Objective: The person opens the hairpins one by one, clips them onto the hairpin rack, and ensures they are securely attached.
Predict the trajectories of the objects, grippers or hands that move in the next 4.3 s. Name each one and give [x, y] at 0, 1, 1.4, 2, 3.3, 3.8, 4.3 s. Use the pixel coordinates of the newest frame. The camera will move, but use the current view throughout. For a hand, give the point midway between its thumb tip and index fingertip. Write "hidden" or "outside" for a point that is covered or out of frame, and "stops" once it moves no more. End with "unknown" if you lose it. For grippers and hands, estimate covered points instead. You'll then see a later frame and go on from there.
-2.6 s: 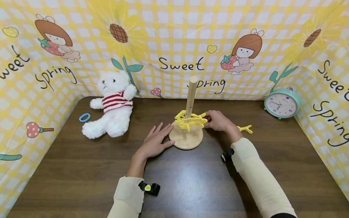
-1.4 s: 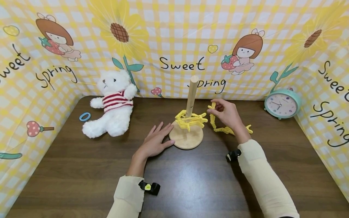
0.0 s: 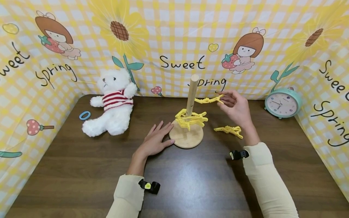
yellow hair clip: [209, 100] [210, 104] [203, 110] [197, 111] [192, 110] stops
right hand: [213, 99] [215, 103] [210, 107] [204, 109] [197, 111] [198, 111] [204, 112]

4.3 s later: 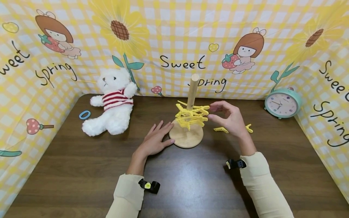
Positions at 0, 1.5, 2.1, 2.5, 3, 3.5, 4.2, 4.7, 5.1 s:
yellow hair clip: [248, 127] [248, 127] [248, 127] [240, 126] [240, 127] [239, 124] [238, 117] [235, 109] [235, 105]
right hand: [204, 111] [234, 115] [242, 120] [243, 123] [241, 126] [240, 125] [241, 117] [237, 113] [235, 111]

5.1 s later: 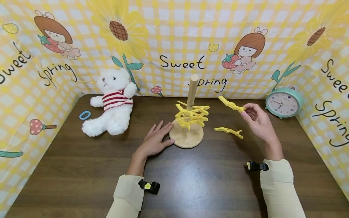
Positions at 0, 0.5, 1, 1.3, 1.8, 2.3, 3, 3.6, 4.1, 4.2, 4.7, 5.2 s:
yellow hair clip: [231, 105] [225, 105] [217, 109] [212, 110] [202, 107] [194, 108] [188, 106] [193, 104] stops
right hand: [235, 110] [230, 107] [223, 107] [218, 106] [211, 105] [202, 104] [197, 105] [198, 104] [199, 105] [198, 105] [201, 107] [209, 110]

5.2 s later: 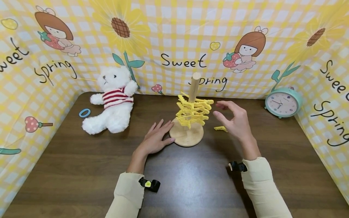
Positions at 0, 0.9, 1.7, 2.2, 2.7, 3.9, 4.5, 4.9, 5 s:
yellow hair clip: [222, 128] [222, 128] [228, 129] [230, 128] [229, 124] [226, 93] [219, 91] [212, 93] [211, 94]
right hand: [210, 109] [226, 120] [230, 129] [231, 132] [232, 127] [233, 99] [225, 100] [216, 101] [214, 101]

